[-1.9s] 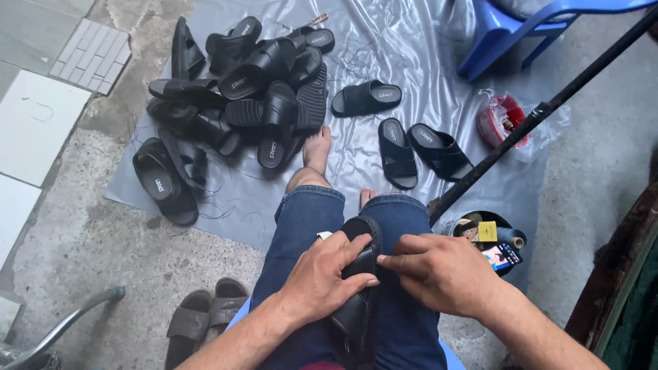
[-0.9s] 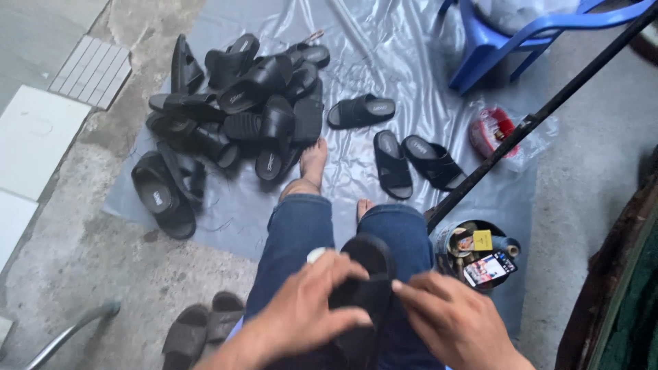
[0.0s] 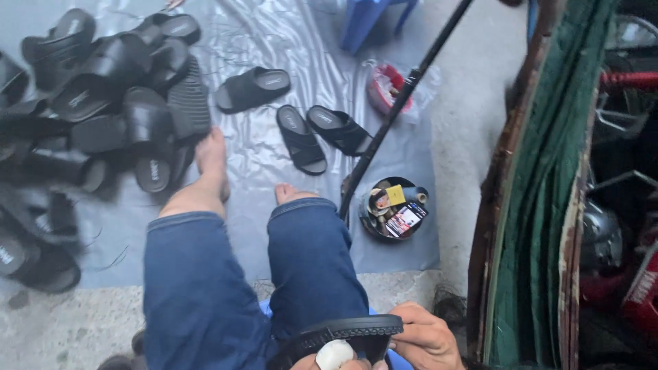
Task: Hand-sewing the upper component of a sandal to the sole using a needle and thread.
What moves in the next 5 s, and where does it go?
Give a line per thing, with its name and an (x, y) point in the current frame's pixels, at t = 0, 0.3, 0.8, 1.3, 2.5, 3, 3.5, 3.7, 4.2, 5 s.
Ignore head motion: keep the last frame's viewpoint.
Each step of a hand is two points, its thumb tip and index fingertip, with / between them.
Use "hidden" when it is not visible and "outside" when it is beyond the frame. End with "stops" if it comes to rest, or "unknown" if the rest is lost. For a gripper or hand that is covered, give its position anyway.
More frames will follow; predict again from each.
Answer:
black cross-strap sandal: (344, 341) (338, 332) (346, 333) (344, 329) (276, 296) (284, 293) (281, 294) (281, 296) (281, 300) (285, 293)
black sewing thread: hidden hidden hidden hidden hidden hidden (284, 272) (270, 277) (284, 278) (291, 319)
left hand: (217, 133)/(216, 135) (217, 126)/(219, 137) (228, 121)/(226, 127) (228, 120)/(225, 126) (288, 306)/(289, 298) (295, 287)/(294, 284) (262, 283)/(269, 269) (242, 293)/(248, 283) (282, 281)/(293, 275) (267, 297)/(287, 266)
right hand: (391, 343)/(385, 337) (395, 328)/(393, 328) (409, 325)/(407, 319) (407, 312)/(400, 307) (324, 308)/(322, 297) (312, 289)/(315, 278) (315, 289)/(316, 278) (319, 292)/(319, 279) (313, 294)/(314, 282) (317, 299)/(305, 274)

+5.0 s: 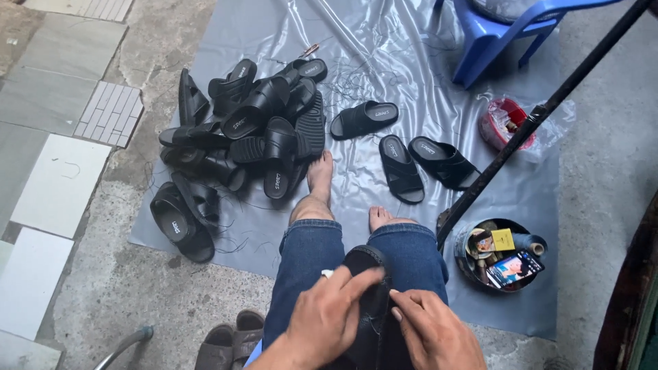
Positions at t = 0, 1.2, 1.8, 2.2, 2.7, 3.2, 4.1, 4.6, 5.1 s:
black cross-strap sandal: (368, 306) (362, 338) (359, 332) (349, 326) (349, 326) (346, 324) (345, 336) stops
sewing awl: hidden (424, 361) (419, 336) (416, 321) (412, 303) (412, 312) (395, 309) (376, 310) (378, 307)
black sewing thread: (374, 325) (391, 347) (366, 329) (348, 315) (323, 296) (358, 293) hidden hidden hidden
left hand: (356, 300)/(377, 277) (381, 343)/(385, 335) (364, 359)/(368, 353) (345, 350)/(358, 316) (251, 275)/(274, 273) (338, 304)/(350, 277) (249, 263)/(251, 248) (363, 339)/(356, 291) (364, 332)/(359, 288)
right hand: (399, 316)/(391, 290) (401, 364)/(397, 343) (517, 337)/(507, 332) (421, 347)/(416, 316) (392, 302)/(392, 299) (388, 308)/(384, 301) (416, 329)/(390, 301) (400, 327)/(372, 306) (404, 323)/(373, 301)

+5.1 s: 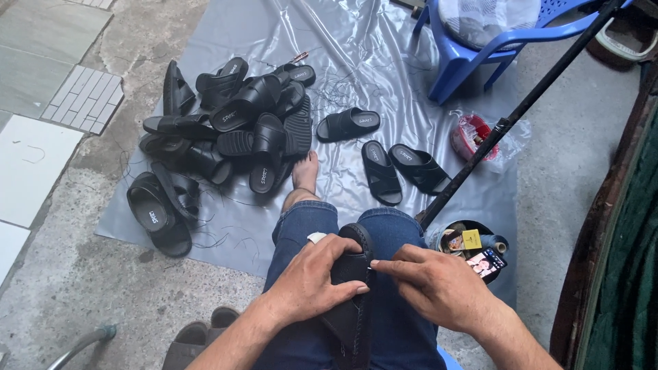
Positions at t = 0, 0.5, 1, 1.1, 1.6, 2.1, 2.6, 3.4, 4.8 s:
black cross-strap sandal: (351, 293) (356, 292) (355, 297) (356, 297) (363, 286) (369, 280) (361, 286) (358, 284) (361, 291)
black sewing thread: hidden hidden hidden hidden hidden hidden (367, 279) (355, 250) (365, 266)
left hand: (364, 289)/(359, 252) (371, 286)/(366, 249) (374, 283)/(369, 246) (375, 283)/(369, 245) (364, 283)/(370, 243) (319, 267)/(324, 257) (359, 249)/(364, 247) (353, 252)/(339, 236) (359, 266)/(353, 262)
right hand: (400, 282)/(372, 264) (396, 283)/(377, 262) (390, 272)/(382, 264) (389, 271)/(384, 267) (381, 269)/(380, 255) (393, 276)/(391, 264) (383, 276)/(383, 266) (379, 274)/(383, 261) (378, 278)/(385, 265)

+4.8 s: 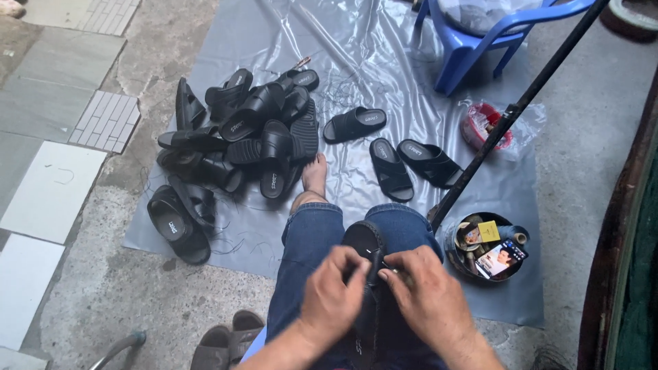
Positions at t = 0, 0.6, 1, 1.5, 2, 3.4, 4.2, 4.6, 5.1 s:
black cross-strap sandal: (366, 290) (362, 289) (362, 290) (363, 289) (372, 303) (355, 291) (350, 284) (347, 286) (354, 287)
sewing awl: (391, 270) (393, 272) (392, 270) (404, 271) (417, 273) hidden (405, 262) (396, 263) (385, 265)
black sewing thread: (368, 265) (361, 260) (365, 261) hidden hidden (357, 257) (356, 249) hidden hidden
left hand: (363, 265)/(357, 261) (352, 257)/(347, 255) (357, 264)/(354, 260) (342, 268)/(384, 241) (392, 271)/(395, 264) (327, 255)/(324, 263) (332, 248)/(358, 241) (243, 235)/(249, 244) (370, 289)/(356, 248)
right hand: (383, 277)/(389, 262) (380, 274)/(384, 263) (380, 273)/(383, 262) (445, 282)/(420, 249) (433, 294)/(411, 247) (385, 264)/(384, 260) (381, 257)/(380, 257) (405, 314)/(399, 299) (404, 279)/(380, 265)

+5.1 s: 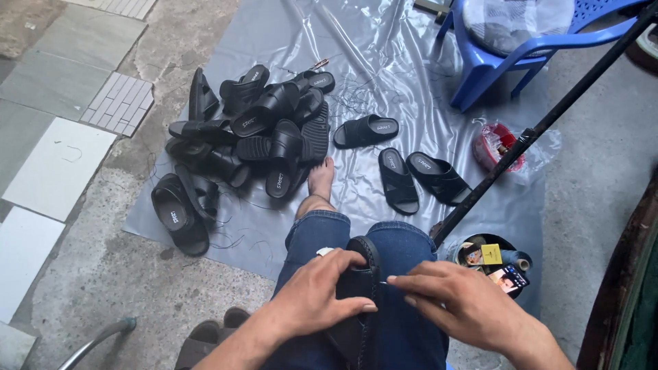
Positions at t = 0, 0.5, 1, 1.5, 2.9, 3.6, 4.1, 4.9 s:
black cross-strap sandal: (356, 301) (356, 298) (358, 301) (360, 297) (379, 307) (401, 324) (377, 290) (369, 294)
left hand: (373, 306)/(362, 262) (365, 299)/(362, 245) (367, 299)/(365, 245) (377, 295)/(372, 245) (385, 332)/(378, 306) (426, 358)/(423, 350) (385, 304)/(387, 252) (353, 274)/(353, 275)
right hand: (409, 300)/(386, 282) (405, 289)/(377, 277) (405, 288)/(378, 275) (401, 291)/(381, 273) (428, 322)/(413, 304) (446, 342)/(444, 331) (412, 297)/(406, 282) (405, 293)/(403, 280)

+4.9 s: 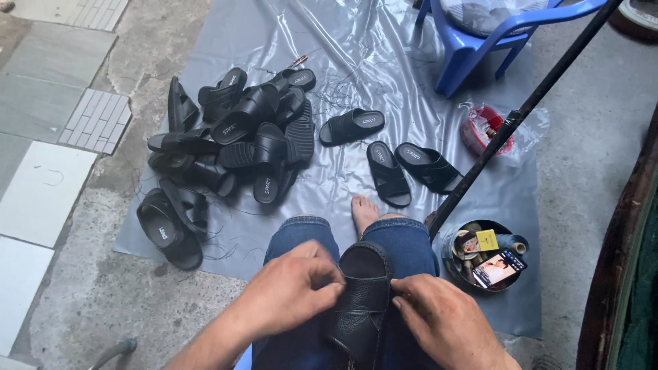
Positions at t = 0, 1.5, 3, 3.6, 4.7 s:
black cross-strap sandal: (360, 305) (374, 314) (354, 312) (352, 304) (343, 309)
sewing awl: hidden hidden (394, 293) (408, 279) (379, 280)
left hand: (340, 288)/(341, 289) (370, 295)/(397, 262) (333, 291)/(337, 274) (323, 268)/(337, 248) (338, 295)/(343, 263)
right hand: (396, 302)/(394, 288) (451, 315)/(424, 274) (396, 298)/(391, 278) (386, 278)/(381, 274) (401, 296)/(373, 278)

